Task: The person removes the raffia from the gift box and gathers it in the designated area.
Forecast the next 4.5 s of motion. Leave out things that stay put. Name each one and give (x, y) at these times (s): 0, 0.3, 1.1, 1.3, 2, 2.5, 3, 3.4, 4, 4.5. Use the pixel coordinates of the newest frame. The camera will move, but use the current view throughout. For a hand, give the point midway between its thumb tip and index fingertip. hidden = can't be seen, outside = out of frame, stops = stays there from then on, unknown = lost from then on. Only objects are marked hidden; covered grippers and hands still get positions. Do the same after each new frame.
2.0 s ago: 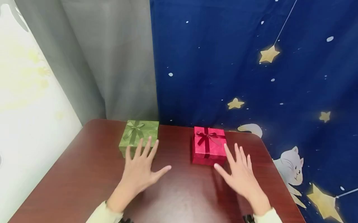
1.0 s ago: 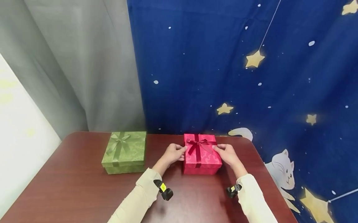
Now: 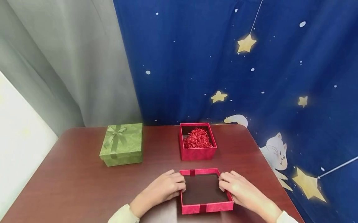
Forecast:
bunch of red raffia: (197, 139) (197, 139) (197, 139) (197, 139) (192, 139) (190, 138) (214, 123) (232, 135) (230, 149) (224, 153)
left hand: (179, 192) (180, 195) (182, 148) (183, 142) (182, 137) (182, 137) (183, 137) (183, 137) (182, 135) (137, 140)
right hand: (221, 191) (220, 194) (207, 158) (199, 144) (186, 144) (188, 144) (209, 120) (227, 130) (224, 138) (210, 121)

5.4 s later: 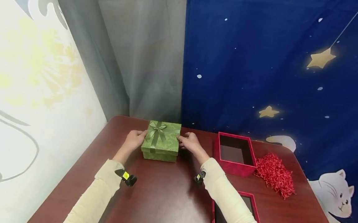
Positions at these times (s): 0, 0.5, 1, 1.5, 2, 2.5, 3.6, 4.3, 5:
green gift box lid with bow: (162, 138) (162, 137) (162, 130) (143, 166) (149, 194) (152, 199) (154, 193) stops
bunch of red raffia: hidden hidden hidden (162, 140) (162, 140) (162, 140) (167, 137) (169, 139) (125, 126)
left hand: (144, 134) (143, 133) (141, 127) (121, 166) (126, 195) (128, 202) (166, 138) (165, 138) (123, 120)
right hand: (178, 135) (177, 134) (177, 128) (168, 171) (170, 198) (171, 204) (172, 139) stops

